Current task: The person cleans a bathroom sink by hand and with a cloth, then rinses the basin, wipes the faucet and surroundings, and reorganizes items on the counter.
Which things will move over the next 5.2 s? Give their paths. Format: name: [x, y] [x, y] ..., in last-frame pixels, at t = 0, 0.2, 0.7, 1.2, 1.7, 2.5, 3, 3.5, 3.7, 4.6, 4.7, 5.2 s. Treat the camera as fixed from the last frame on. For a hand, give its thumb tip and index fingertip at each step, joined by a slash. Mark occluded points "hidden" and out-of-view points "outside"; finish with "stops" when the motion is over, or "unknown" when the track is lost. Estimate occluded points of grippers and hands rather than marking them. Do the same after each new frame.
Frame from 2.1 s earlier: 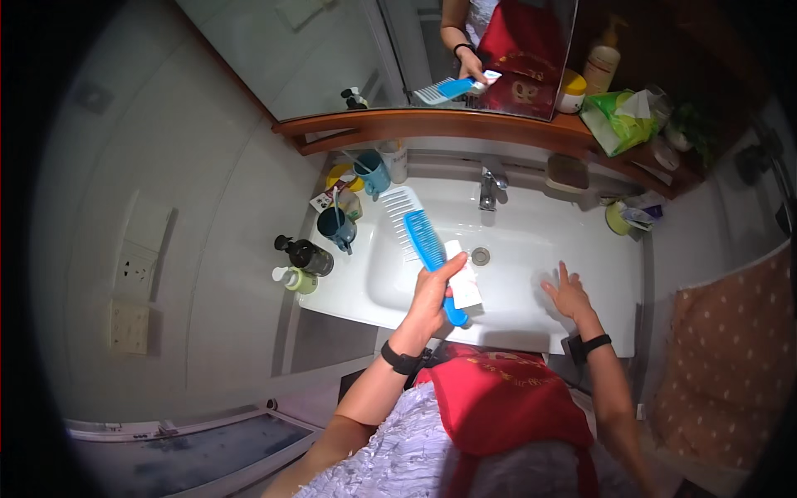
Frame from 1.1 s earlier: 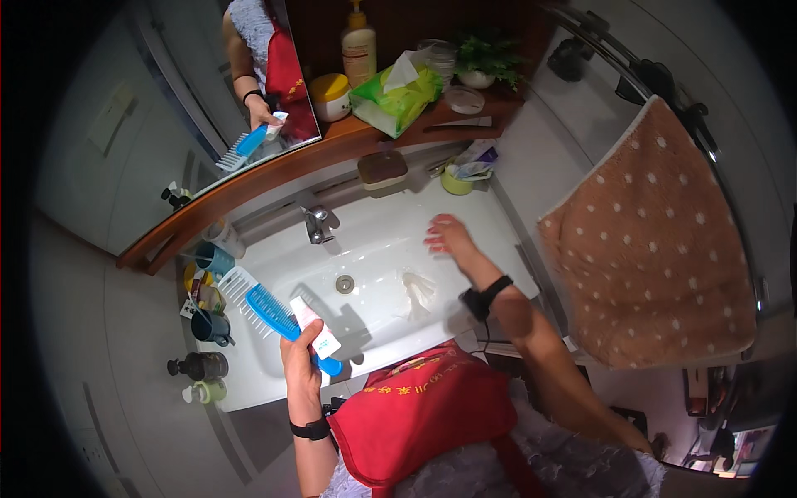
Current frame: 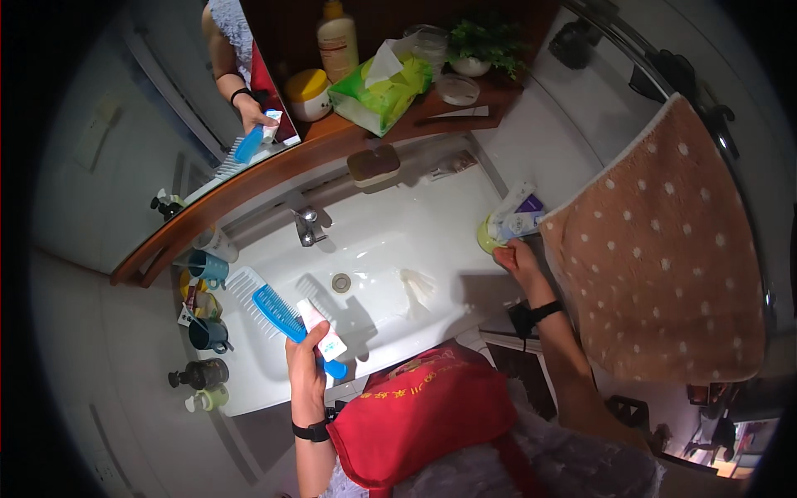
blue and white combs with white tube: [289, 321] [294, 311] [270, 330] [262, 384] [272, 329] [262, 340] [305, 362] stops
small pinkish squeezed tube: [451, 166] [451, 166] [451, 166] [434, 181] [450, 245] [521, 276] stops
thin white wiping cloth: [416, 290] [416, 290] [416, 290] [416, 290] [416, 290] [416, 290] [388, 281] [379, 269] [388, 273] [470, 194] [467, 181] [417, 176]
left hand: [324, 321]/[316, 314] [332, 313]/[325, 306] [307, 330]/[297, 320] [289, 376]/[281, 374] [306, 329]/[298, 324] [279, 347]/[279, 348] [299, 369]/[291, 359] [294, 376]/[287, 372] stops
right hand: [506, 237]/[499, 237] [519, 250]/[511, 254] [430, 179]/[428, 188] [429, 171]/[432, 174] [452, 250]/[458, 246] [461, 318]/[464, 315] [387, 286]/[386, 271] [376, 275]/[380, 265] [392, 270]/[393, 262] [454, 181]/[482, 177] [447, 171]/[472, 165] [420, 178]/[439, 162]

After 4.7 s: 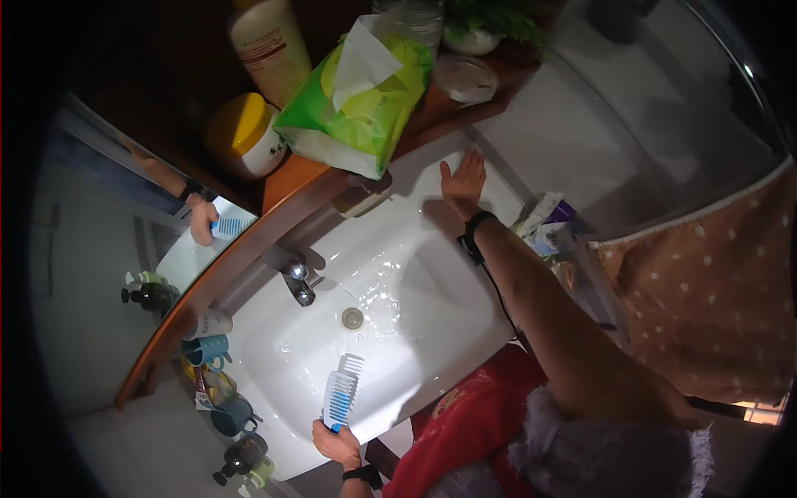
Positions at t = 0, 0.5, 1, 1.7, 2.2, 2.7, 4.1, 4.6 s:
thin white wiping cloth: [467, 168] [409, 175] [391, 277] [384, 275] [460, 239] [470, 233] [419, 168] [464, 147]
right hand: [441, 160]/[468, 147] [412, 174]/[429, 152] [389, 289]/[373, 266] [403, 293]/[393, 291] [452, 238]/[468, 226] [473, 219]/[476, 206] [406, 182]/[417, 166] [452, 157]/[453, 143]

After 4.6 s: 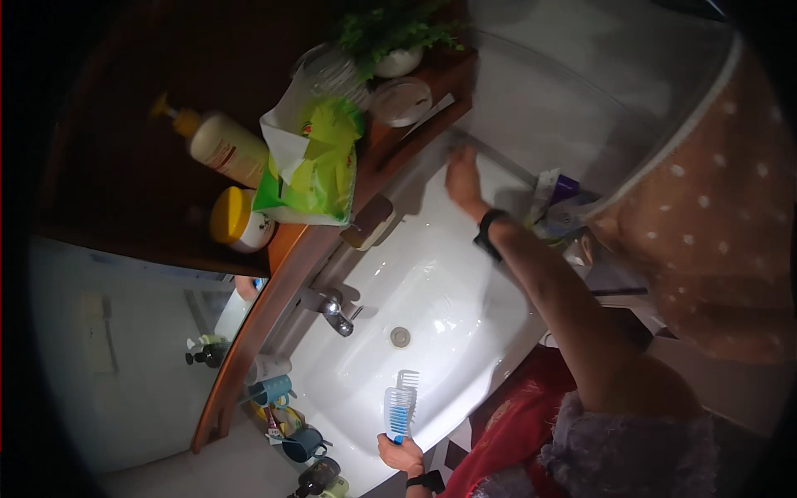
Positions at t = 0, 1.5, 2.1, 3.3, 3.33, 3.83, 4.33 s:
blue and white combs with white tube: [397, 421] [399, 421] [400, 422] [406, 411] [407, 407] [402, 415] [401, 421]
thin white wiping cloth: [458, 152] [396, 219] [434, 171] [417, 310] [416, 299] [434, 261] [446, 148]
right hand: [452, 165]/[448, 151] [388, 219]/[382, 213] [431, 163]/[424, 152] [431, 312]/[419, 301] [425, 299]/[415, 286] [433, 240]/[437, 232] [433, 149]/[431, 132]

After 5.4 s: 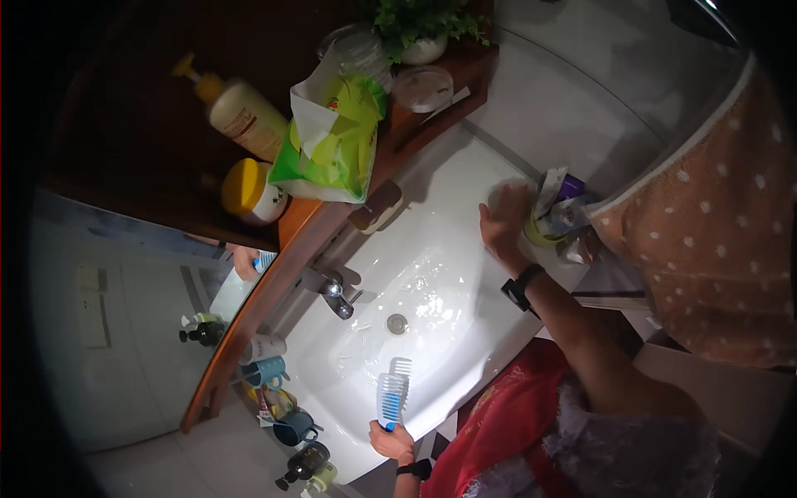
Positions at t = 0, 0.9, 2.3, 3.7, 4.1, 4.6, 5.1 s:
thin white wiping cloth: [511, 195] [407, 194] [416, 317] [478, 237] [492, 212] [445, 172] [362, 291]
right hand: [481, 199]/[508, 181] [408, 205]/[404, 187] [437, 316]/[418, 303] [482, 239]/[485, 216] [474, 190]/[509, 175] [437, 174]/[451, 158] [389, 296]/[370, 294]

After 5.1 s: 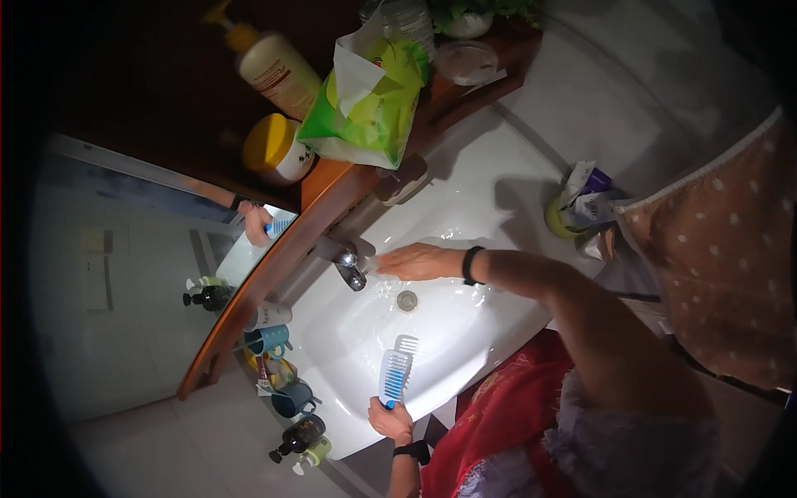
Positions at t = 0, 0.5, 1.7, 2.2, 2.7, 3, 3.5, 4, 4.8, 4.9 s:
green cup holding tubes: [574, 209] [574, 209] [574, 209] [574, 209] [571, 209] [568, 201] [501, 137] [487, 132] stops
small pinkish squeezed tube: [599, 245] [599, 245] [599, 245] [599, 245] [599, 245] [599, 245] [599, 245] [599, 245] [539, 212] [502, 181]
thin white wiping cloth: [375, 264] [488, 127] [434, 301] [440, 282] [424, 308] stops
right hand: [401, 272]/[382, 268] [480, 142]/[494, 125] [450, 309]/[432, 308] [450, 274]/[438, 263] [563, 203]/[553, 211] [561, 200]/[551, 206] [500, 141]/[493, 147] [472, 183]/[466, 187] [542, 188]/[543, 196] [506, 159]/[509, 168]

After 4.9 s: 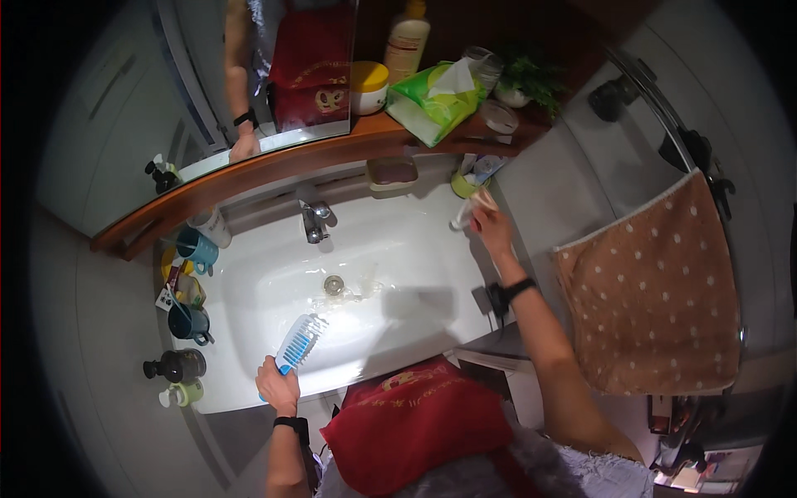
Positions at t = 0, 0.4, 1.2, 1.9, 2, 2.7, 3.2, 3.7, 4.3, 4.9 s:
small pinkish squeezed tube: [473, 209] [414, 176] [426, 172] stops
thin white wiping cloth: [356, 290] [356, 290] [371, 289] [398, 306] [435, 308] [468, 315] [486, 263] [434, 223] [411, 338] [364, 355]
right hand: [474, 206]/[472, 215] [423, 177]/[421, 186] [381, 280]/[373, 268] [403, 296]/[406, 289] [437, 291]/[443, 292] [472, 295]/[502, 292] [471, 254]/[488, 229] [429, 228]/[419, 202] [412, 345]/[409, 341] [394, 354]/[371, 346]

